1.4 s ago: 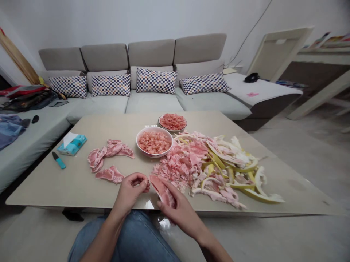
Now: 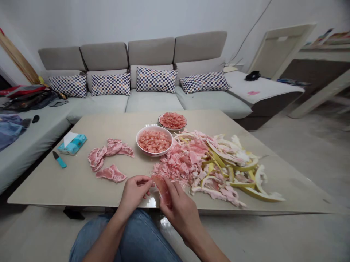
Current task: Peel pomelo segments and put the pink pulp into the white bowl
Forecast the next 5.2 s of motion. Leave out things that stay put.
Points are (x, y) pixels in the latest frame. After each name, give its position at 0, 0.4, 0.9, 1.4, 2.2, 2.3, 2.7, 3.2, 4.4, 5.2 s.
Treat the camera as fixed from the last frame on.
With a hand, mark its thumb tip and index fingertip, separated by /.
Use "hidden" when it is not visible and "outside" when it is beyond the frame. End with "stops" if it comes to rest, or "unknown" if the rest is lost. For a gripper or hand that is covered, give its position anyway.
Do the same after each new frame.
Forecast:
pink pomelo segment: (162, 188) (162, 189) (161, 188) (165, 190) (171, 178) (168, 181) (161, 185) (158, 182) (162, 184) (154, 177)
left hand: (152, 180)/(154, 183) (151, 179)/(151, 182) (153, 180)/(154, 183) (153, 180)/(151, 184) (152, 180)/(153, 178) (153, 181)/(155, 183) (158, 183)/(157, 190) (159, 185)/(158, 189) (152, 174)/(153, 178) (144, 168)/(145, 167)
right hand: (165, 196)/(163, 177) (169, 198)/(163, 178) (167, 197)/(162, 177) (168, 199)/(162, 178) (176, 188)/(168, 169) (167, 190)/(166, 172) (157, 192)/(161, 172) (158, 189)/(157, 180) (168, 189)/(161, 188) (159, 181)/(153, 171)

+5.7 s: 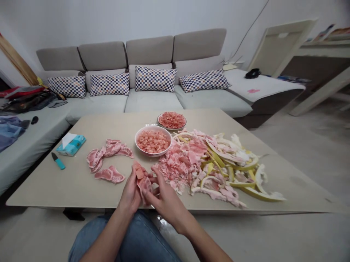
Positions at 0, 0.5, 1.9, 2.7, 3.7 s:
pink pomelo segment: (142, 180) (145, 186) (153, 186) (153, 152) (148, 153)
left hand: (135, 164)/(144, 171) (143, 168)/(153, 175) (155, 176)/(158, 188) (154, 145)/(158, 153) (151, 143)/(153, 150)
right hand: (146, 189)/(151, 167) (173, 172)/(167, 160) (158, 176)/(156, 175) (155, 145)/(154, 145) (157, 141)/(154, 136)

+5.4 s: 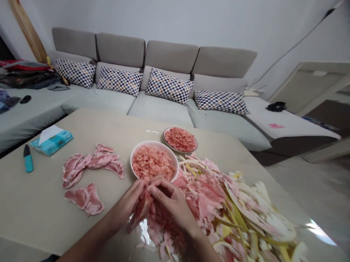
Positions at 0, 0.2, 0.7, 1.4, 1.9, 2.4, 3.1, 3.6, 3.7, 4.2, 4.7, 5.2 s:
right hand: (152, 186)/(151, 193) (156, 185)/(155, 191) (147, 193)/(151, 190) (162, 176)/(159, 172) (143, 196)/(140, 186) (146, 199)/(140, 192) (150, 190)/(148, 182) (148, 194)/(146, 194) (149, 191)/(147, 195) (148, 192)/(148, 193) (152, 187)/(151, 195) (154, 183)/(152, 193)

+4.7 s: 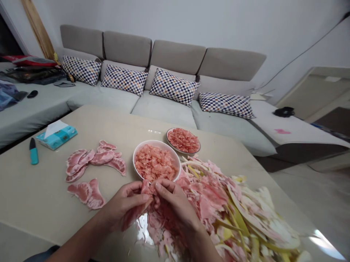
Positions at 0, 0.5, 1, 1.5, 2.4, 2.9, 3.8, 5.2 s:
pink pomelo segment: (142, 202) (142, 202) (140, 201) (143, 182) (146, 178) (144, 177) (147, 178) (148, 180)
left hand: (151, 196)/(155, 192) (150, 187)/(153, 193) (150, 179)/(153, 192) (149, 163)/(145, 172) (162, 162)/(160, 171) (159, 160)/(161, 165) (161, 164)/(161, 166) (163, 163)/(160, 169)

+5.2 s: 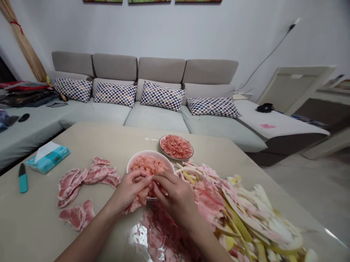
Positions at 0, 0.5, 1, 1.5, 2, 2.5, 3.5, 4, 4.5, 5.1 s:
pink pomelo segment: (140, 195) (136, 192) (136, 198) (135, 204) (127, 225) (131, 218) (137, 208) (143, 201) (142, 192) (135, 177)
left hand: (153, 176)/(152, 181) (146, 169)/(147, 173) unknown
right hand: (156, 182)/(149, 181) (174, 169)/(171, 172) (183, 194)/(190, 210) (178, 225)/(176, 230) (153, 212)/(152, 218) (135, 207)/(134, 207) (145, 199)/(143, 190) (146, 197)/(148, 182) (146, 178)/(144, 182) (150, 167)/(147, 162)

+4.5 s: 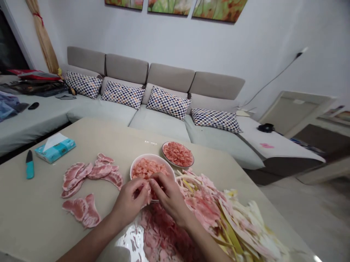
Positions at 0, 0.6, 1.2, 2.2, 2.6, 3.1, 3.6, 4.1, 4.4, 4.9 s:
pink pomelo segment: (148, 192) (140, 178) (141, 184) (141, 185) (142, 181) (140, 181) (141, 182) (143, 180) (143, 181) (144, 184)
left hand: (149, 185)/(149, 198) (141, 173)/(141, 180) (144, 175)/(141, 184) (144, 176)/(144, 183) (144, 176)/(143, 184) (142, 179)/(142, 186) (143, 181)/(143, 188) (143, 180)/(142, 186) (142, 179)/(146, 181) (143, 181)/(145, 188)
right hand: (152, 179)/(149, 183) (156, 170)/(153, 165) (148, 177)/(145, 174) (148, 179)/(143, 175) (152, 173)/(146, 172) (149, 179)/(144, 177) (148, 179)/(148, 183) (158, 172)/(150, 172) (144, 183)/(142, 171) (150, 185)/(146, 180)

